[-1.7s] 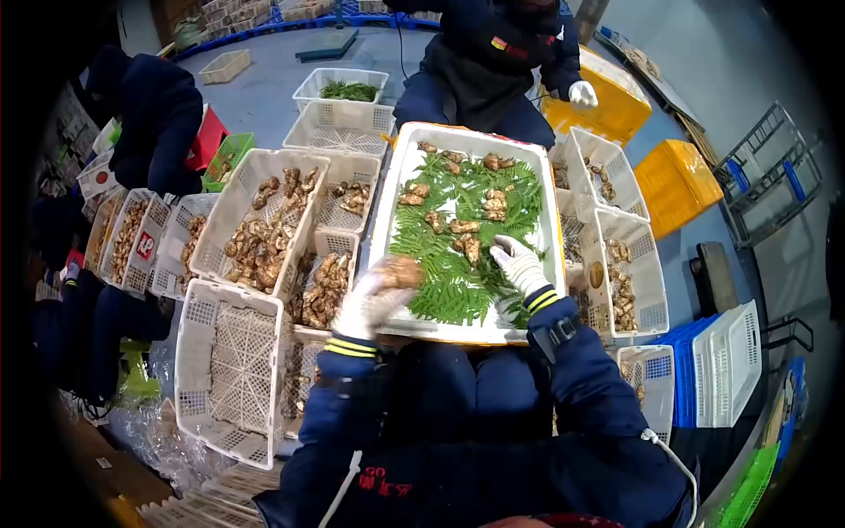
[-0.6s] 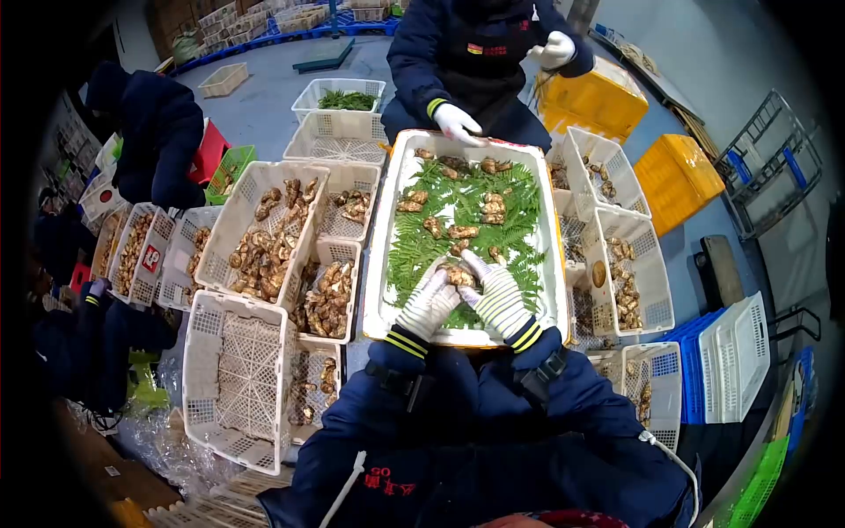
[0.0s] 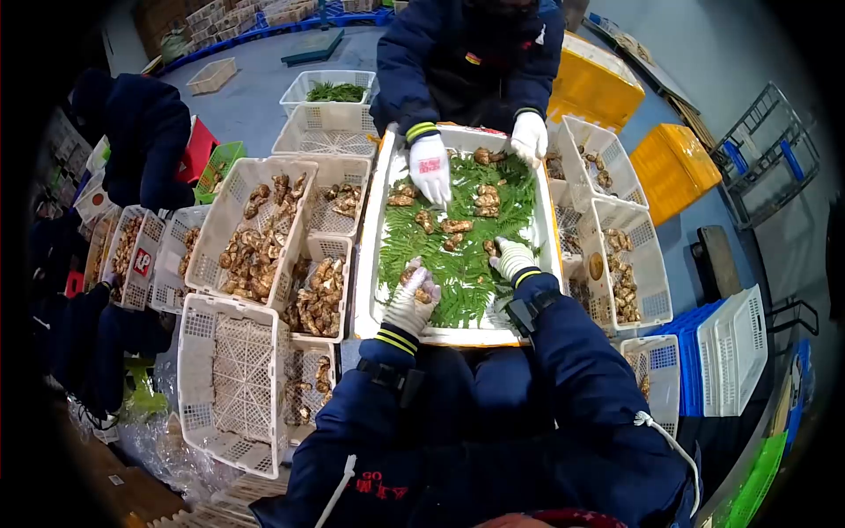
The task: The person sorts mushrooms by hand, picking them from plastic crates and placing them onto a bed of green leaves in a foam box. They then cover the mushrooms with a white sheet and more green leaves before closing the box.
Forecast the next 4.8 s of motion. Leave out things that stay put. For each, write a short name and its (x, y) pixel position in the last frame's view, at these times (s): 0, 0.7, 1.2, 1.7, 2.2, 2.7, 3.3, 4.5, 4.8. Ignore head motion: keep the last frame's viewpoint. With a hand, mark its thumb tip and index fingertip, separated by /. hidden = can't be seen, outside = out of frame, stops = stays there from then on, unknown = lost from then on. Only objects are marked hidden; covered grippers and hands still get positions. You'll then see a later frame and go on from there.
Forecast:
thick brown mushroom: (417, 286) (417, 288) (419, 289) (423, 290) (422, 289) (422, 288) (426, 288) (432, 293) (434, 293)
small pale-stemmed mushroom: (490, 247) (489, 244) (476, 249) (463, 254) (461, 257) (426, 245) (494, 271) (579, 330) (583, 330)
small dark-capped mushroom: (452, 242) (452, 242) (446, 240) (434, 269) (431, 275) (429, 268) (432, 275) hidden hidden
left hand: (419, 272)/(418, 261) (415, 269)/(422, 258) (415, 268)/(422, 258) (415, 269)/(421, 257) (414, 267)/(422, 256) (412, 265)/(419, 255) (417, 268)/(426, 256) (426, 272)/(441, 260) (427, 271)/(443, 261)
right hand: (493, 259)/(499, 238) (475, 248)/(474, 244) (453, 246)/(452, 234) (448, 261)/(442, 251) (478, 245)/(456, 246) (434, 249)/(427, 228) (512, 263)/(490, 258) (570, 330)/(579, 330) (576, 333)/(574, 332)

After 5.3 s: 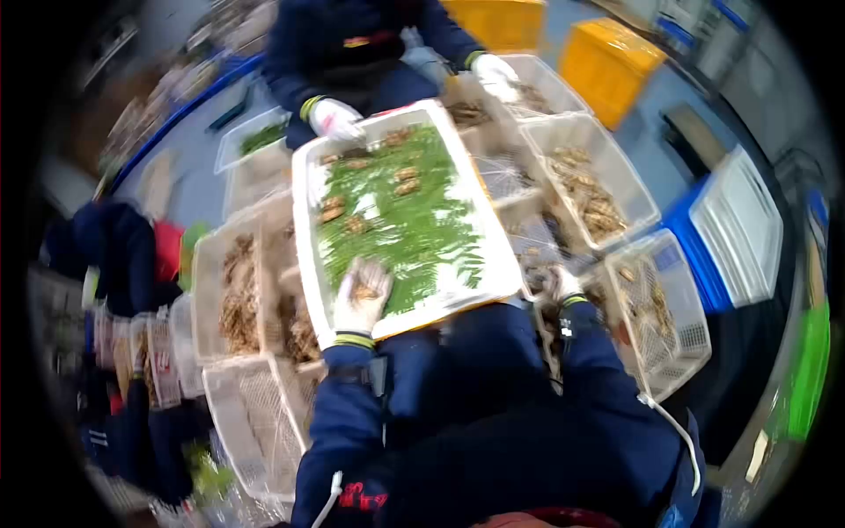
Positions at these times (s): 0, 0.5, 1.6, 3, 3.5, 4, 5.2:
thick brown mushroom: (364, 292) (333, 283) (449, 237) hidden hidden hidden hidden
left hand: (347, 275)/(358, 260) (328, 284)/(341, 275) (334, 276)/(356, 259) (347, 272)/(363, 259) stops
right hand: (555, 262)/(550, 261) (325, 298)/(325, 278) (468, 233)/(440, 233) (496, 258)/(486, 247) (508, 256)/(497, 242) (506, 260)/(498, 242) (508, 261)/(494, 252)

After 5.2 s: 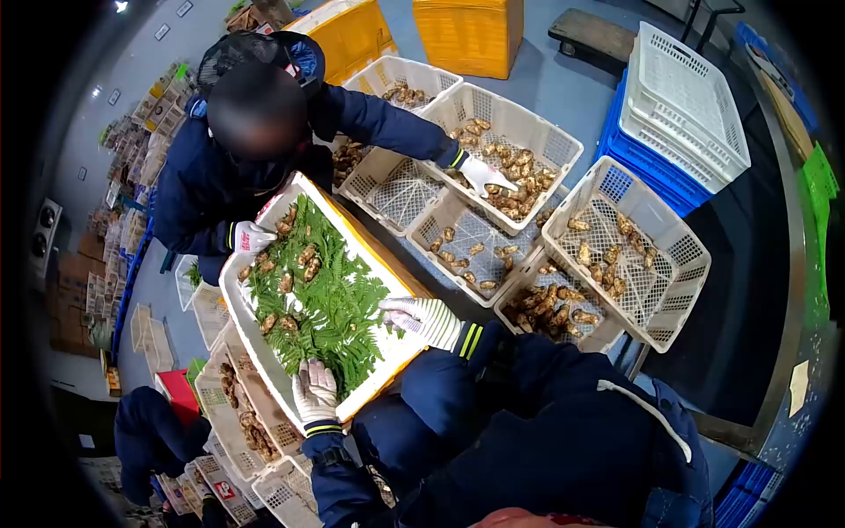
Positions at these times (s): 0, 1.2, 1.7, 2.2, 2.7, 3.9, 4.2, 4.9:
stubby brown mushroom: (312, 269) (312, 269) (312, 269) (303, 286) (301, 375) stops
brown and cream mushroom: (306, 255) (306, 255) (306, 255) (306, 255) (306, 255) (321, 343) (327, 342) (333, 353)
left hand: (293, 376)/(302, 361) (292, 376)/(298, 365) (288, 379)/(292, 365) (286, 381)/(295, 363) (287, 386)/(283, 370) stops
right hand: (399, 319)/(385, 315) (391, 321)/(380, 308) (305, 301)/(300, 289) (292, 289)/(288, 279) (295, 359)/(301, 356) (268, 368)/(276, 366) (291, 381)/(296, 373) (302, 379)/(308, 386)

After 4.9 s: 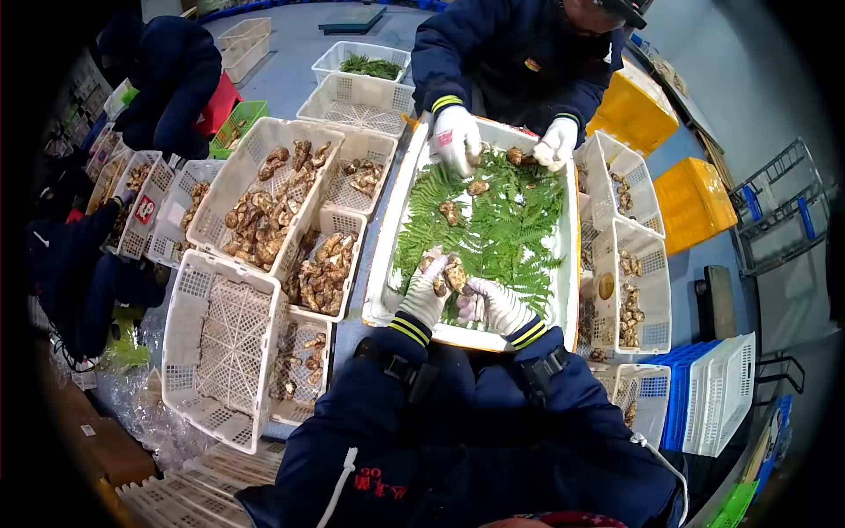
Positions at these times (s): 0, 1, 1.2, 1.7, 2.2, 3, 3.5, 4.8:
stubby brown mushroom: (434, 268) (429, 269) (428, 269) (422, 267) (454, 281) stops
brown and cream mushroom: (454, 275) (453, 277) (452, 278) (456, 287) (480, 269) stops
left hand: (441, 259)/(443, 246) (443, 261)/(440, 244) (441, 261)/(438, 245) (433, 257)/(429, 244) (468, 288)/(481, 271) (468, 283)/(473, 268) (463, 276)/(467, 264) (458, 273)/(469, 266)
right hand: (473, 280)/(461, 288) (467, 287)/(460, 289) (467, 287)/(460, 292) (470, 294)/(459, 292) (482, 281)/(484, 261) (504, 270)/(502, 263) (540, 258)/(536, 255) (488, 275)/(491, 258)

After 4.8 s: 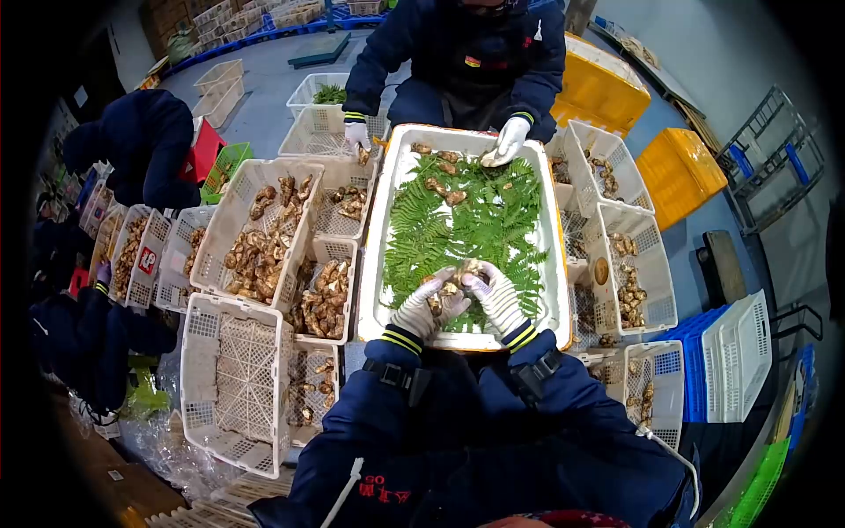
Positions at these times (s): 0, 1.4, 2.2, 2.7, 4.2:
stubby brown mushroom: (434, 290) (342, 317) hidden hidden hidden
brown and cream mushroom: (462, 273) (357, 325) (420, 290) stops
long brown mushrooms: hidden hidden (487, 160) (487, 160) (467, 207)
left hand: (438, 280)/(450, 272) (312, 316)/(344, 297) (424, 270)/(425, 262) (429, 269)/(437, 264) (424, 270)/(429, 261)
right hand: (466, 278)/(470, 261) (450, 301)/(443, 292) (481, 238)/(481, 228) (461, 182)/(462, 172) (493, 190)/(460, 192)

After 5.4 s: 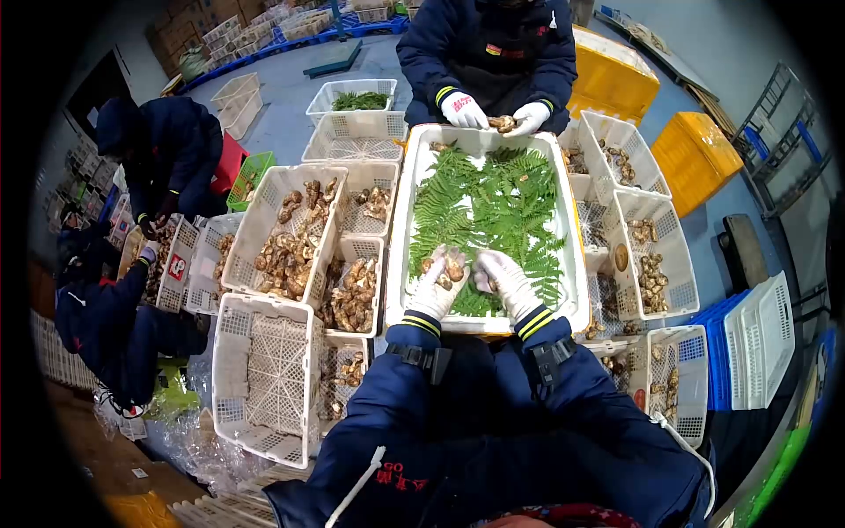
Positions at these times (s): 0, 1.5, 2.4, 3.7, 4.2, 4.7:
long brown mushrooms: (448, 271) (528, 287) (485, 295) (476, 302) (541, 303) hidden
left hand: (440, 260)/(442, 246) (454, 271)/(461, 253) (468, 291)/(462, 272) (458, 288)/(467, 277) (499, 303)/(507, 287) (419, 306)/(430, 296)
right hand: (481, 258)/(474, 257) (547, 273)/(516, 296) (508, 279)/(481, 298) (580, 296)/(578, 286) (549, 316)/(534, 311) (635, 305)/(623, 302)

